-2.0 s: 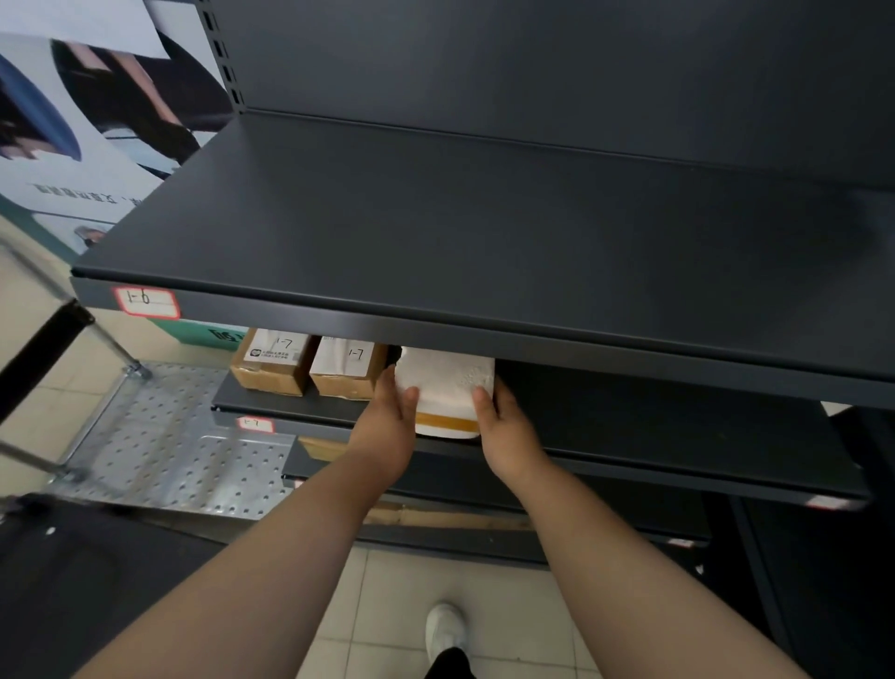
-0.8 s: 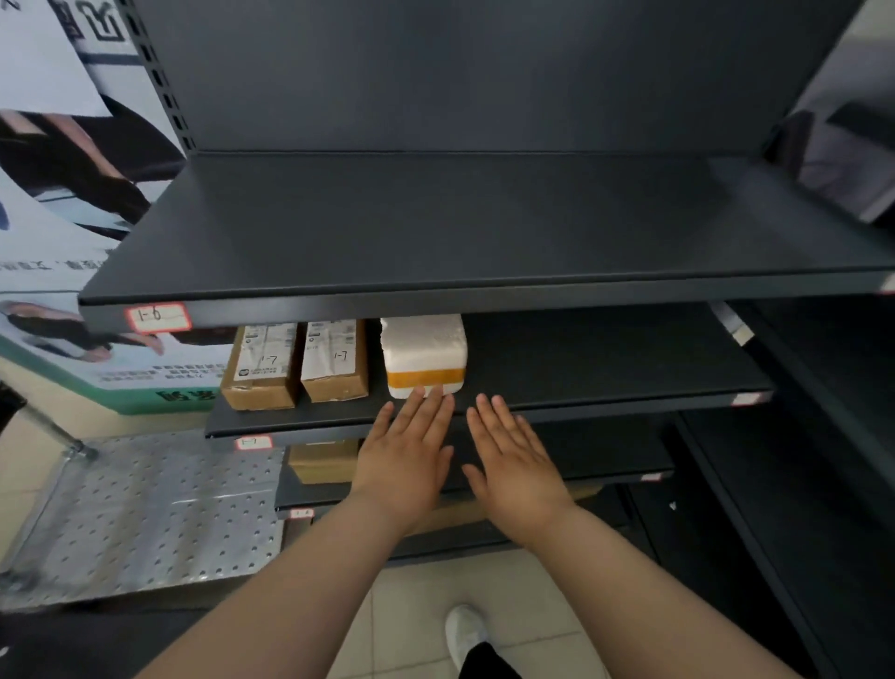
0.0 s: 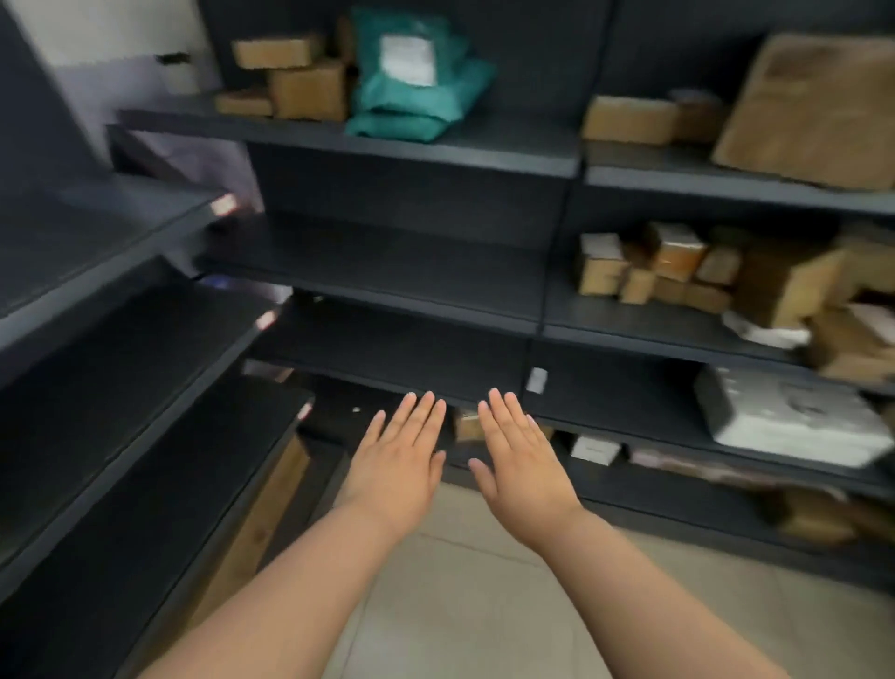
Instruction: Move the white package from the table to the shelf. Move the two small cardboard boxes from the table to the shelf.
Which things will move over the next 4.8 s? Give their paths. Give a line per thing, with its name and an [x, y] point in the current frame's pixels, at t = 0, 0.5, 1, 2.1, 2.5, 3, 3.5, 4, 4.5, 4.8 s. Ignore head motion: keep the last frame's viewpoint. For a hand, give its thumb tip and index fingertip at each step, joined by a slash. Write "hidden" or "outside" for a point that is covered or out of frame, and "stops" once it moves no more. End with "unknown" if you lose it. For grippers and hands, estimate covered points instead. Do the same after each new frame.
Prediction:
left hand: [445, 441]/[441, 388] outside outside outside outside outside outside outside outside outside
right hand: [471, 451]/[482, 395] outside outside outside outside outside outside unknown

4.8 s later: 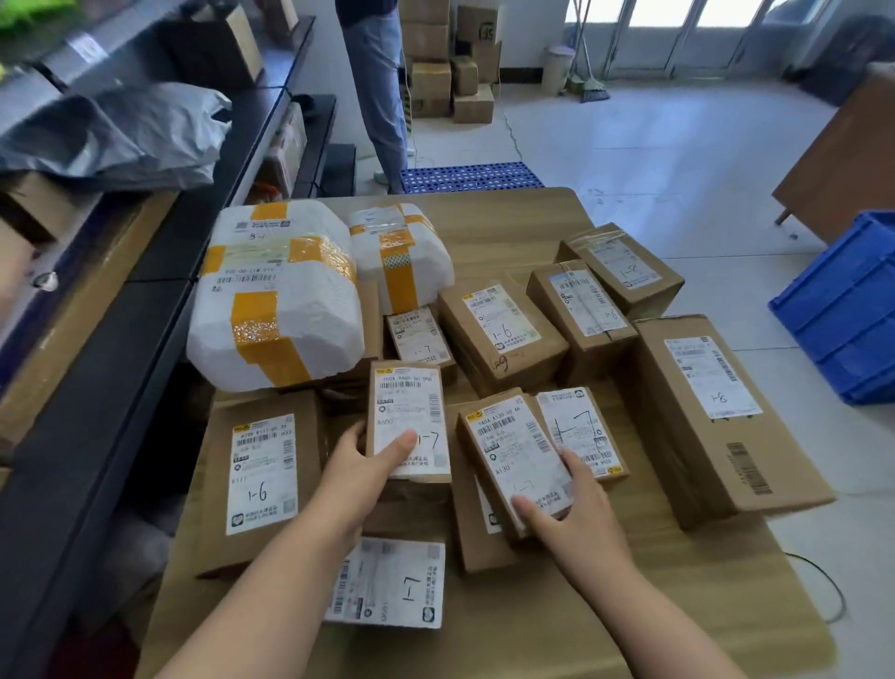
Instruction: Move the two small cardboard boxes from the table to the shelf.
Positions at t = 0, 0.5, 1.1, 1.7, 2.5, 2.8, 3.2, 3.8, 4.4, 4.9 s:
small cardboard box marked 1-7: [408, 423] [496, 491] [425, 667] hidden hidden hidden hidden hidden hidden hidden
small cardboard box with faintly marked label: [515, 459] [556, 473] [492, 561] outside hidden hidden hidden hidden hidden hidden
left hand: [416, 436]/[376, 421] [520, 509]/[452, 481] outside unknown
right hand: [513, 497]/[561, 445] [582, 529]/[581, 476] [543, 613]/[510, 543] outside unknown

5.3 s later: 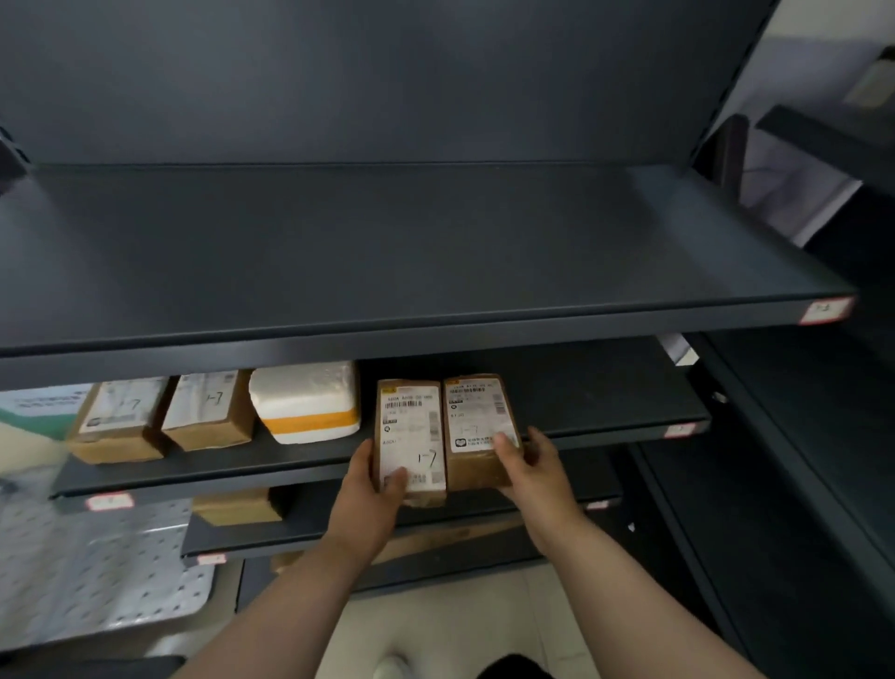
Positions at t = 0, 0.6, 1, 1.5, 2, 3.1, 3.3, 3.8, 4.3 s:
small cardboard box marked 1-7: [411, 440] [432, 425] [435, 415] [418, 393] [411, 389] hidden hidden hidden hidden
small cardboard box with faintly marked label: [478, 427] [491, 395] [496, 392] [487, 383] [479, 377] hidden hidden hidden hidden
left hand: [405, 471]/[385, 440] [413, 408]/[403, 383] [472, 474]/[446, 427] [441, 426]/[424, 381] [484, 463]/[491, 409] unknown
right hand: [491, 435]/[514, 422] [502, 413]/[511, 392] [495, 466]/[500, 416] [479, 433]/[487, 382] [512, 473]/[535, 420] unknown

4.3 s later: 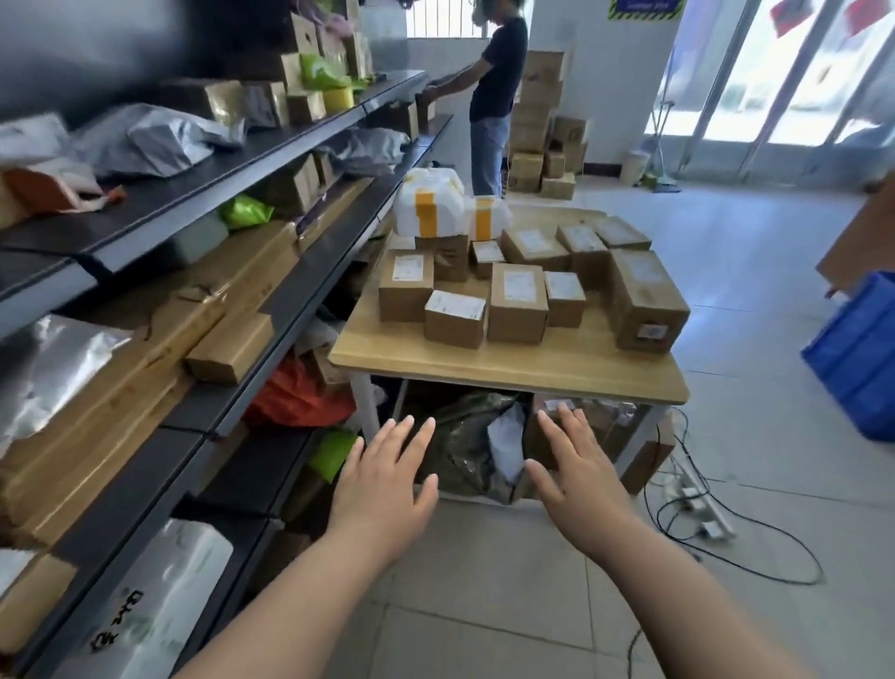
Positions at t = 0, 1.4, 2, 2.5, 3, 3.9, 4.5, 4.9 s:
small cardboard box marked 1-7: [487, 258] [487, 258] [487, 258] [487, 258] [487, 258] [490, 239] [498, 269] [496, 283]
left hand: [432, 472]/[427, 407] [487, 316]/[480, 289] [464, 351]/[471, 327] [481, 344]/[481, 326] [452, 323]/[454, 300] [446, 318]/[450, 287] [460, 319]/[429, 302] [482, 320]/[450, 327]
right hand: [526, 453]/[540, 402] [550, 303]/[564, 285] [554, 285]/[559, 271] [550, 297]/[561, 282] [503, 248]/[506, 233] [484, 237]/[495, 236] [499, 274]/[503, 258] [499, 292]/[505, 269]

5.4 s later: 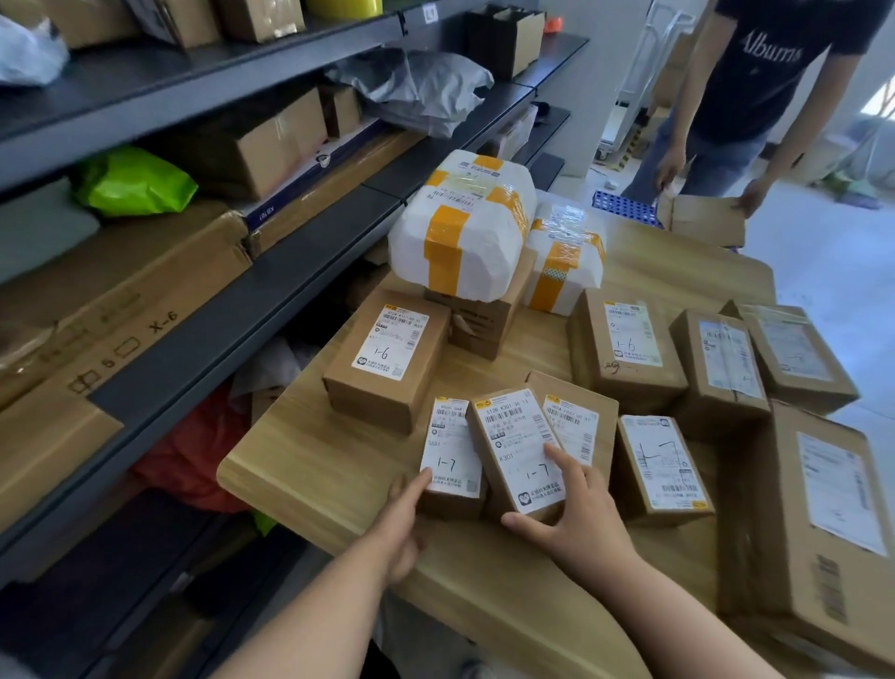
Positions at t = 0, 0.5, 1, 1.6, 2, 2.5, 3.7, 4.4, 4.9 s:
small cardboard box marked 1-7: [454, 456] [451, 474] [459, 465] [317, 482] outside hidden hidden hidden hidden
small cardboard box marked 1-7: [517, 452] [522, 443] [533, 447] [433, 434] outside hidden hidden hidden hidden
left hand: [442, 468]/[427, 470] [442, 525]/[437, 480] [455, 531]/[439, 462] [330, 554]/[321, 489] outside unknown
right hand: [501, 515]/[547, 438] [504, 493]/[555, 432] [539, 472]/[562, 442] [463, 475]/[462, 425] outside/[72, 596] unknown

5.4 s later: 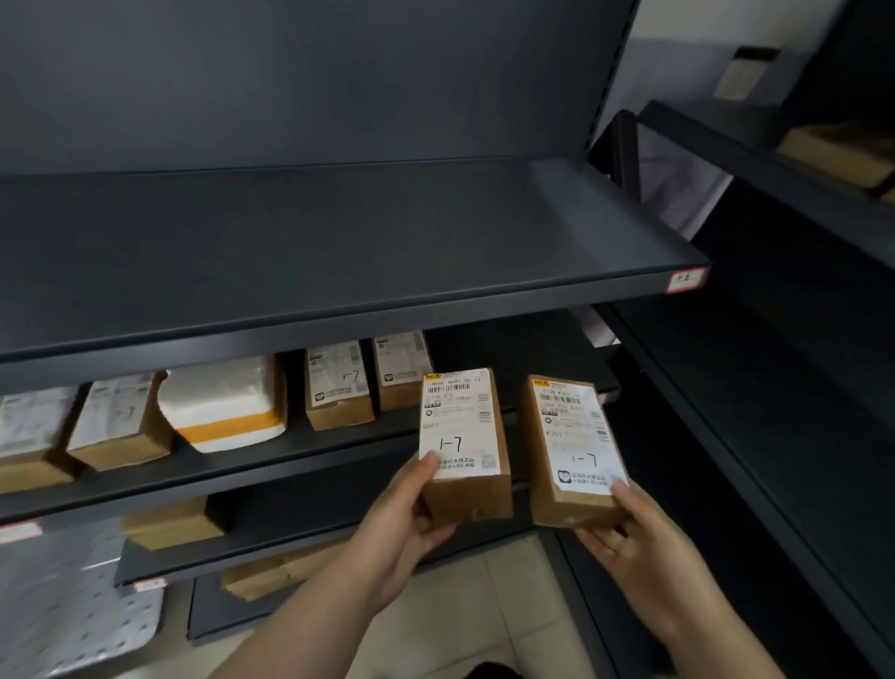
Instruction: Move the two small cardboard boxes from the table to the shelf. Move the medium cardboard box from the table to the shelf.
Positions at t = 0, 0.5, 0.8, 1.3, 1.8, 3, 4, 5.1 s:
small cardboard box marked 1-7: [464, 441] [511, 376] [509, 371] [519, 359] [499, 364] [478, 347] hidden hidden
small cardboard box marked 1-7: [575, 449] [561, 373] [554, 368] [559, 367] [551, 369] [533, 341] hidden hidden
left hand: [438, 463]/[446, 452] [493, 384]/[493, 386] [480, 382]/[483, 384] [537, 423]/[492, 360] [534, 436]/[507, 388] [497, 465]/[512, 416] unknown
right hand: [611, 486]/[589, 463] [587, 382]/[576, 383] [574, 367]/[570, 367] [574, 389]/[585, 357] [562, 433]/[554, 392] [532, 441]/[565, 397] unknown

